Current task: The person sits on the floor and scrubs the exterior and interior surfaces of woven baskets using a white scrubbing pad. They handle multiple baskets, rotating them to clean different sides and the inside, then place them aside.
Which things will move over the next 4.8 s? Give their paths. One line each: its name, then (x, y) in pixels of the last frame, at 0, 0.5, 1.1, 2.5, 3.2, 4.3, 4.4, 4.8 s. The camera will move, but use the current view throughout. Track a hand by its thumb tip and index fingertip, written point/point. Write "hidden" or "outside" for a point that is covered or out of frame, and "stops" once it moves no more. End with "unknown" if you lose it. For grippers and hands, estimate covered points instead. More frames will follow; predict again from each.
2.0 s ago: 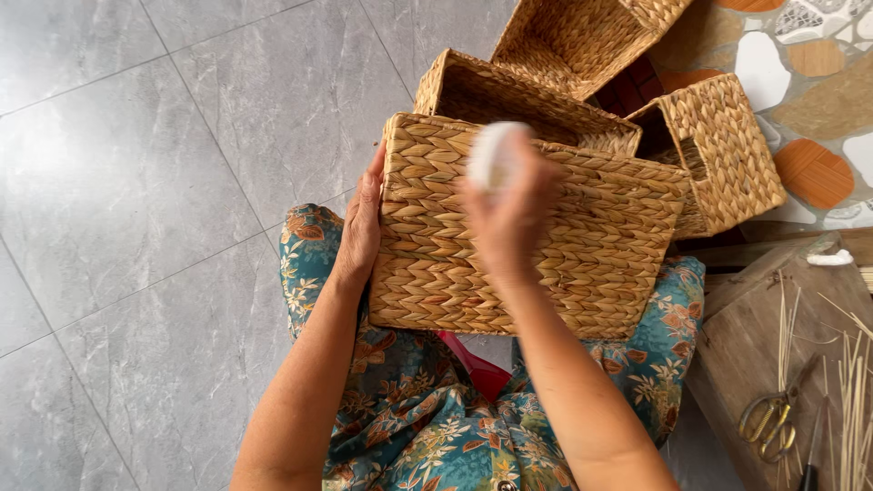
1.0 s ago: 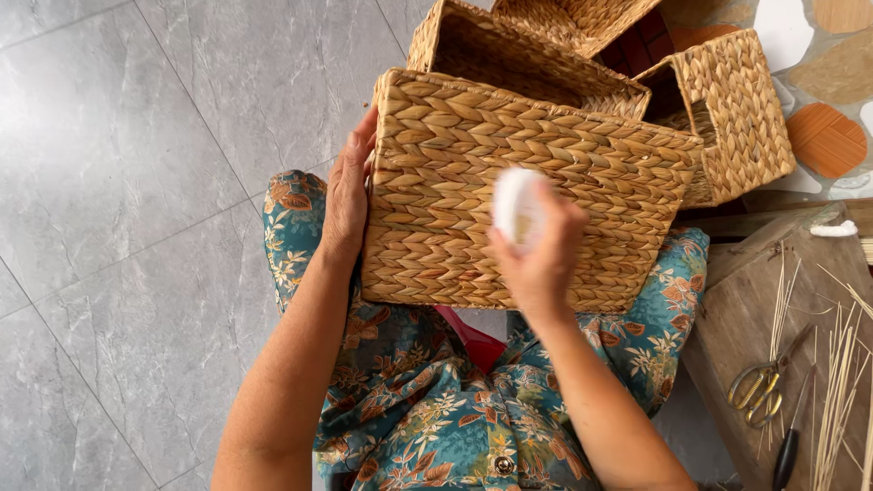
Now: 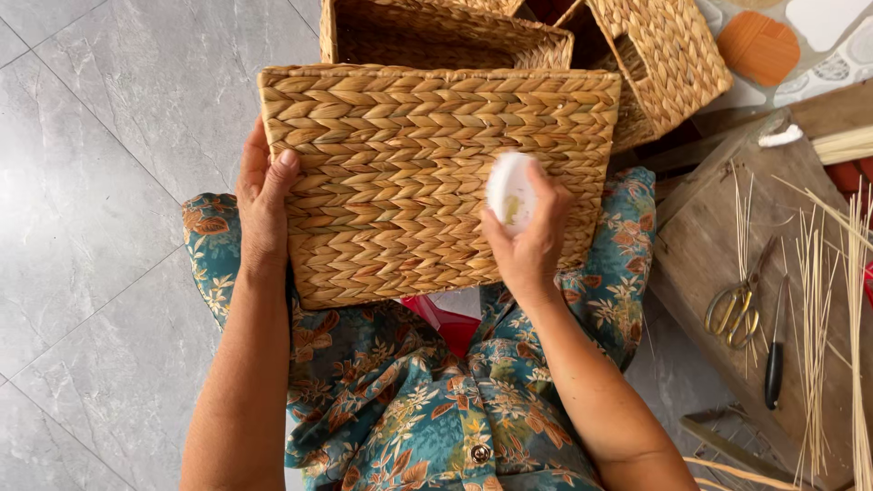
white oval scrubbing brush: (510, 191) (518, 235) (434, 252) (320, 303) (432, 271) (541, 198) (467, 212) (605, 153)
right hand: (497, 213)/(549, 172) (504, 252)/(553, 215) (417, 279)/(446, 231) (331, 332)/(322, 283) (424, 297)/(447, 252) (512, 216)/(567, 176) (454, 232)/(495, 182) (569, 166)/(633, 126)

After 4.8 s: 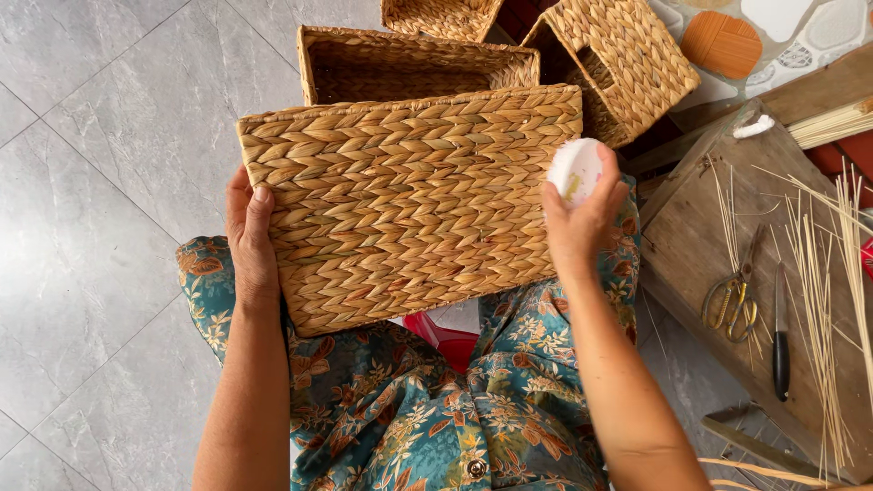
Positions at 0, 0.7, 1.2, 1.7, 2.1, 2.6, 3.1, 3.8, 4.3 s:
large rectangular woven basket: (420, 205) (414, 211) (413, 212) (427, 210) (424, 208) (422, 216) (427, 220) (430, 220) (436, 219)
white oval scrubbing brush: (576, 172) (546, 142) (560, 143) (286, 177) (438, 168) (428, 209) (290, 285) (326, 310) (456, 285)
right hand: (543, 186)/(599, 145) (518, 157)/(579, 115) (524, 143)/(585, 96) (293, 212)/(298, 142) (412, 190)/(452, 138) (412, 233)/(438, 177) (297, 314)/(298, 251) (336, 339)/(328, 283) (440, 310)/(462, 262)

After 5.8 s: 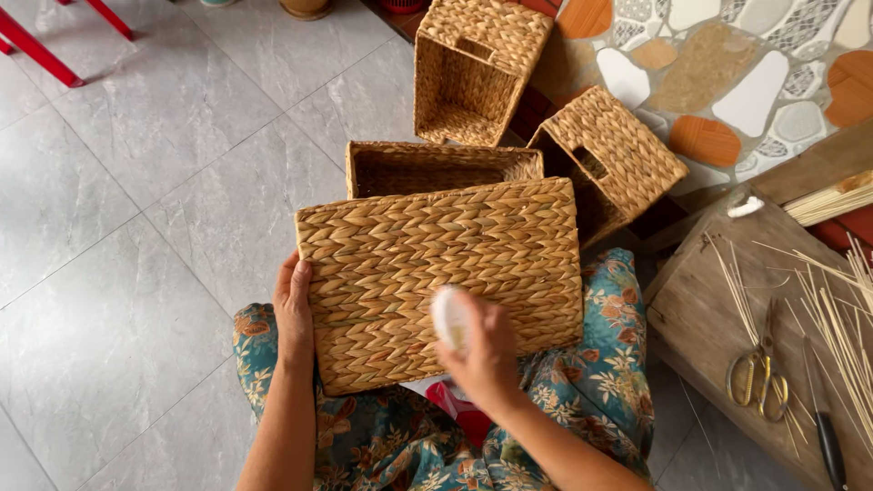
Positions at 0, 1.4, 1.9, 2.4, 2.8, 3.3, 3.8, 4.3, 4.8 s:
white oval scrubbing brush: (452, 318) (451, 283) (454, 278) (457, 279) (475, 267) (506, 225) (570, 215) (322, 260) (589, 235)
left hand: (302, 262)/(308, 247) (297, 277)/(284, 261) outside/(418, 468) (401, 479)/(446, 410) (354, 314)/(342, 272) (302, 266)/(293, 234) (301, 268)/(297, 235) (295, 269)/(295, 238) (293, 255)/(305, 253)
right hand: (445, 341)/(462, 295) (434, 304)/(461, 256) (439, 297)/(462, 250) (441, 299)/(467, 252) (472, 286)/(503, 243) (486, 240)/(530, 205) (555, 214)/(602, 180) (322, 281)/(334, 228) (587, 236)/(617, 208)

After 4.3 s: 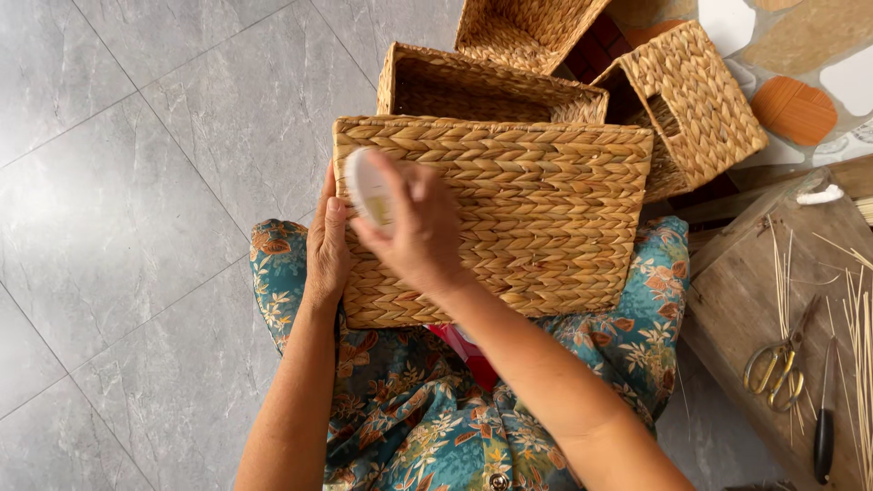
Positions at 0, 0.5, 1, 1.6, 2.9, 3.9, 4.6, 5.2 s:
large rectangular woven basket: (488, 221) (490, 217) (484, 228) (536, 200) (503, 200) (506, 194) (532, 194) (531, 188)
white oval scrubbing brush: (368, 190) (662, 201) (679, 227) hidden (532, 215) (445, 244) (444, 248) (415, 254)
left hand: (334, 195)/(334, 157) (327, 176)/(336, 175) (339, 188)/(364, 178) (206, 174)/(278, 158) (369, 187)/(356, 155) (367, 194)/(352, 163) (374, 185)/(351, 152) (375, 182)/(350, 149)
right hand: (363, 212)/(390, 154) (661, 202)/(702, 175) (712, 231)/(695, 196) (815, 252)/(789, 201) (526, 250)/(571, 211) (443, 257)/(435, 240) (443, 260)/(446, 239) (421, 257)/(420, 241)

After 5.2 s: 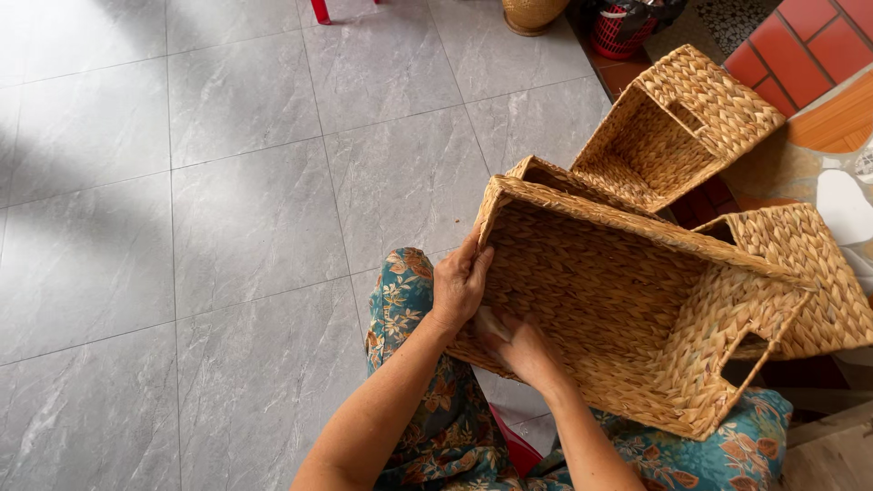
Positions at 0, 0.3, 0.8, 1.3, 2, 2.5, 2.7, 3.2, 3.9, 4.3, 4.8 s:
large rectangular woven basket: (621, 303) (617, 296) (617, 301) (611, 300) (587, 299) (590, 291) (578, 295) (595, 295) (596, 304) stops
white oval scrubbing brush: (491, 325) (632, 359) (497, 313) (541, 332) (568, 346) (622, 366) (582, 354) (601, 357) (623, 366) (472, 335) (568, 350)
right hand: (496, 328)/(498, 314) (610, 349)/(618, 346) (499, 317)/(508, 317) (535, 335)/(546, 329) (556, 350)/(568, 340) (610, 363)/(620, 347) (569, 352)/(581, 340) (587, 357)/(600, 337) (597, 370)/(610, 366) (488, 350)/(496, 333) (553, 365)/(569, 365)

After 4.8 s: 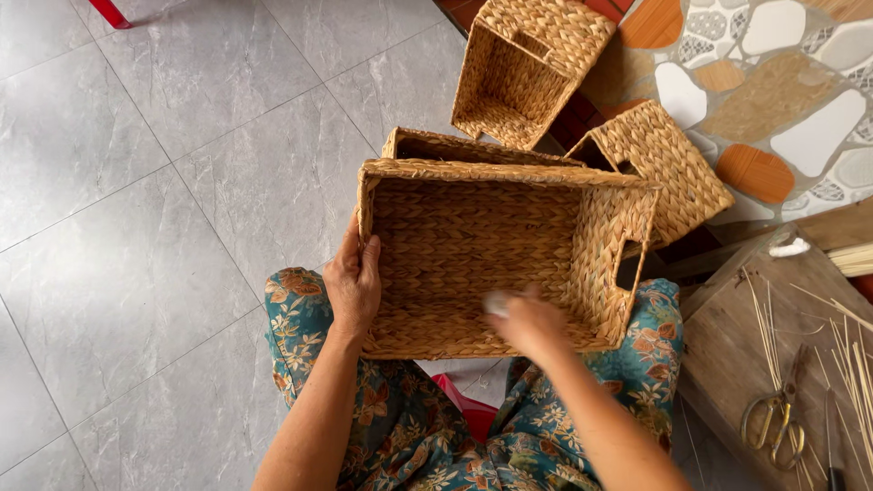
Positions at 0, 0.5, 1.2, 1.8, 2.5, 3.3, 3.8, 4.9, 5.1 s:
large rectangular woven basket: (498, 259) (496, 257) (503, 253) (502, 265) (505, 243) (524, 247) (502, 246) (496, 240) (494, 246)
white oval scrubbing brush: (498, 304) (556, 295) (546, 288) (510, 303) (552, 297) (537, 310) (528, 316) (528, 313) (484, 327)
left hand: (373, 241)/(357, 211) (371, 242)/(356, 212) (373, 240)/(354, 211) (375, 238)/(358, 205) (375, 263)/(365, 226) (439, 120)/(473, 84) (401, 158)/(349, 119) (408, 229)/(375, 171) (412, 230)/(379, 169)
right hand: (488, 323)/(504, 317) (534, 311)/(554, 298) (536, 297)/(542, 277) (503, 313)/(505, 288) (549, 294)/(560, 283) (537, 316)/(549, 293) (524, 322)/(542, 295) (515, 332)/(516, 322) (483, 332)/(495, 329)

